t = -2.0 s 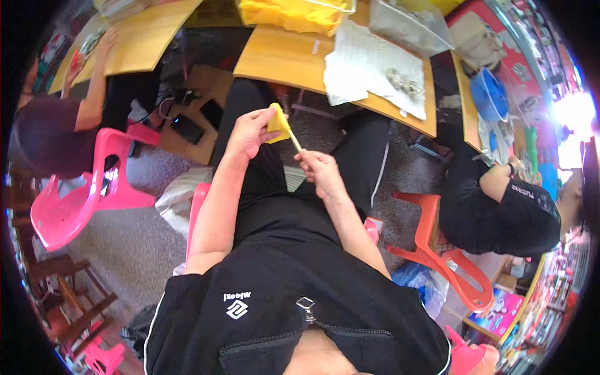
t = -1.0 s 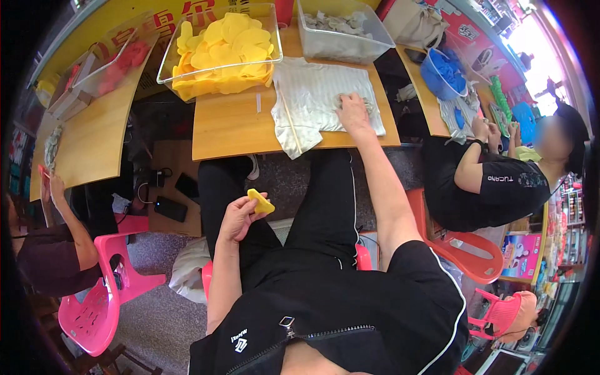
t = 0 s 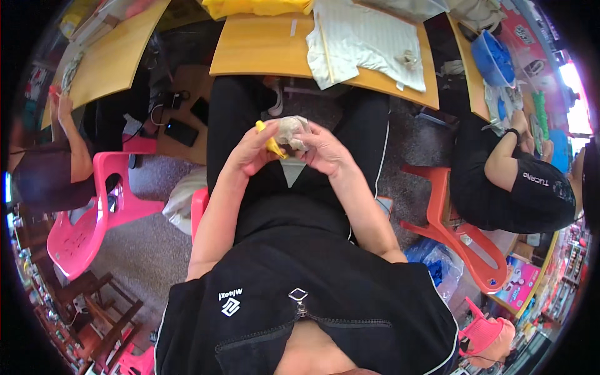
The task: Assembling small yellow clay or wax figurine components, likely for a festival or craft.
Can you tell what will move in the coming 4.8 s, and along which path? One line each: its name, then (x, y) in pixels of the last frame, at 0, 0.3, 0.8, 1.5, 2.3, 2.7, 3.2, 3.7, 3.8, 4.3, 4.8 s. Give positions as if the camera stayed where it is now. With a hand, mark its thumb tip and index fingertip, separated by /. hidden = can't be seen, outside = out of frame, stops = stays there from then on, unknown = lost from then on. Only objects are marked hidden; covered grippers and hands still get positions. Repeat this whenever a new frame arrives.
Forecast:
yellow fabric pouch: (271, 142) (270, 143) (266, 131) (268, 150) (267, 149) (260, 130) (264, 132) (264, 134) (264, 133) (268, 124) (271, 119)
grey filling bag: (292, 132) (296, 130) (292, 147) (296, 146) (297, 134) (301, 141) (296, 145) stops
left hand: (276, 124)/(287, 123) (281, 127)/(282, 123) (285, 135)/(288, 112) (288, 147)/(289, 131) (283, 139)/(281, 139) (253, 122)/(256, 117) (265, 126)/(266, 122) (262, 125)/(265, 124) (263, 126)/(266, 125) (274, 131)/(262, 114) (280, 136)/(274, 131)
right hand: (298, 131)/(294, 123) (307, 124)/(307, 117) (293, 132)/(284, 134) (302, 120)/(287, 127) (308, 121)/(300, 117) (300, 126)/(298, 119) (290, 139)/(290, 132) (291, 142)/(285, 133) (290, 141)/(285, 134) (292, 138)/(287, 130) (293, 134)/(287, 127)

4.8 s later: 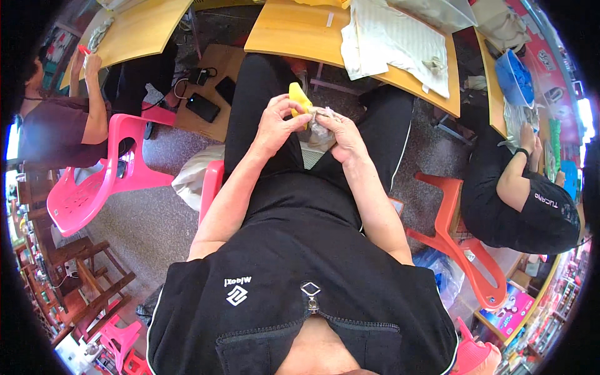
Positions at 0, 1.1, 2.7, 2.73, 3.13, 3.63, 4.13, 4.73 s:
yellow fabric pouch: (299, 99) (300, 105) (299, 109) (300, 109) (300, 111) (300, 118) (295, 117) (290, 117)
left hand: (306, 116)/(300, 111) (299, 108)/(301, 108) (307, 120)/(295, 93) (307, 120)/(293, 93) (305, 120)/(305, 110) (306, 123)/(306, 123) (303, 120)/(304, 122) (299, 116)/(302, 117)

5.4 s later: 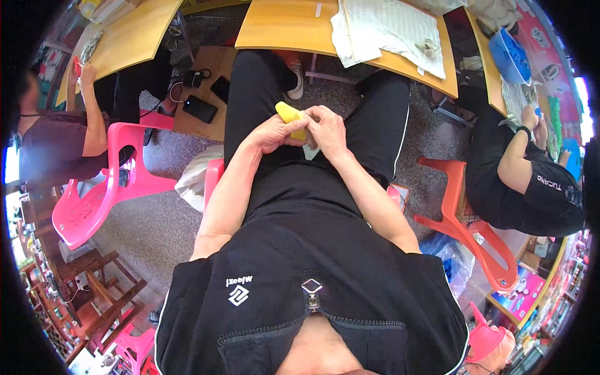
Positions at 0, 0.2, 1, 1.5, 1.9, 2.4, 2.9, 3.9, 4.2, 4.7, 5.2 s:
yellow fabric pouch: (292, 117) (305, 108) (303, 114) (305, 113) (302, 110) (300, 113) (302, 111) (297, 107) (290, 123) (304, 112) (297, 107)
grey filling bag: (310, 134) (315, 126) (314, 132) (315, 130) (314, 126) (311, 124) (316, 121) (298, 118) (301, 119) (317, 99) (318, 102)
left hand: (305, 120)/(309, 122) (300, 109)/(307, 116) (303, 115)/(307, 121) (308, 117)/(311, 122) (304, 112)/(308, 116) (305, 115)/(310, 122) (308, 116)/(311, 117) (289, 110)/(296, 114) (292, 106)/(299, 113) (306, 112)/(302, 100) (294, 100)/(290, 88)
right hand: (304, 119)/(305, 114) (315, 107)/(314, 109) (311, 115)/(306, 114) (311, 114)/(312, 113) (312, 113)/(312, 110) (309, 113)/(304, 106) (312, 113)/(314, 109) (323, 123)/(309, 95) (312, 128)/(296, 107) (319, 102)/(313, 100) (319, 104)/(314, 96)

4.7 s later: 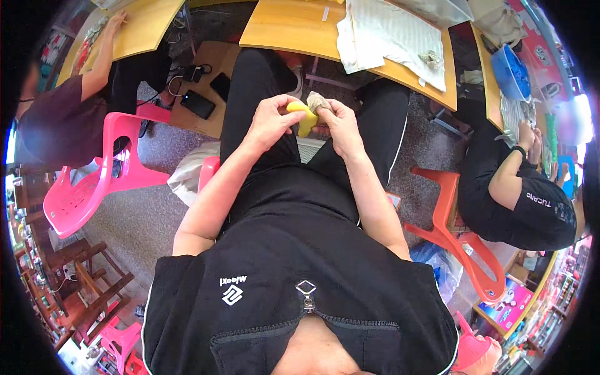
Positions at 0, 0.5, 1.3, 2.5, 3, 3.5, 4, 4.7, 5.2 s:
yellow fabric pouch: (303, 115) (297, 109) (297, 102) (306, 103) (302, 103) (304, 102) (303, 111) stops
grey filling bag: (317, 103) (318, 106) (313, 106) (315, 115) (318, 114) (317, 115) (316, 115) stops
left hand: (305, 115)/(301, 103) (294, 103)/(291, 90) (299, 117)/(296, 109) (306, 111)/(305, 106) (308, 109)/(309, 109) (308, 110)/(306, 109) (302, 106)/(293, 92) (306, 121)/(305, 107) (304, 111)/(306, 106)

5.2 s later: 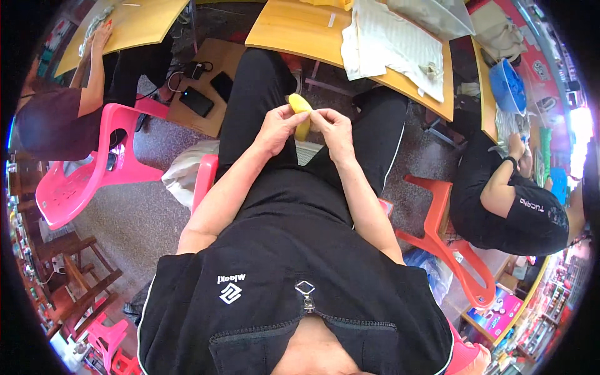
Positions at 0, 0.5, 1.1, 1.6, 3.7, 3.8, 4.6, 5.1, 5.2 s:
yellow fabric pouch: (301, 112) (301, 118) (298, 115) (299, 117) (305, 114) (305, 114) (297, 109) (318, 85) (326, 45)
grey filling bag: (315, 123) (313, 122) hidden hidden (319, 114) (319, 114) (305, 109) hidden hidden
left hand: (305, 114)/(307, 109) (305, 121)/(306, 118) (303, 121)/(304, 116) (305, 123)/(306, 118) (304, 122)/(304, 120) (306, 124)/(305, 121) (298, 105)/(305, 102) (306, 114)/(308, 104) (302, 117)/(305, 110)
right hand: (312, 113)/(312, 115) (311, 117)/(315, 111) (309, 115)/(305, 112) (310, 117)/(310, 116) (311, 115)/(316, 109) (312, 115)/(317, 109) (305, 115)/(304, 108) (328, 88)/(331, 80) (338, 53)/(341, 44)

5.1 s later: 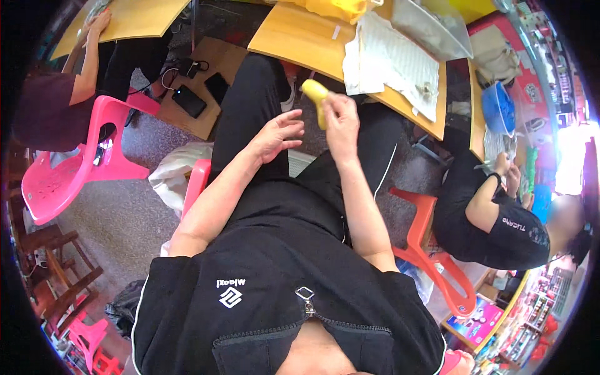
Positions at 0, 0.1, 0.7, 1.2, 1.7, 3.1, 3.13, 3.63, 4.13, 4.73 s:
yellow fabric pouch: (317, 98) (331, 59) (316, 31) (319, 44) (298, 63) (289, 96) (290, 98) (293, 75) (314, 46) (324, 23)
grey filling bag: hidden hidden hidden hidden (308, 56) (298, 93) (299, 95) (308, 81) (318, 55) (328, 30)
left hand: (301, 126)/(303, 115) (297, 128)/(300, 120) (301, 133)/(308, 132) (289, 84)/(297, 83) (293, 54)/(306, 55) (293, 78)/(305, 85) (294, 79)/(305, 86) (288, 76)/(298, 75) (276, 79)/(288, 82) (285, 102)/(298, 107)
right hand: (326, 102)/(330, 94) (341, 69)/(345, 61) (326, 35)/(328, 33) (323, 42)/(326, 41) (310, 76)/(315, 57) (308, 95)/(305, 80) (310, 94)/(306, 76) (301, 90)/(309, 77) (324, 56)/(326, 54) (330, 33)/(333, 27)

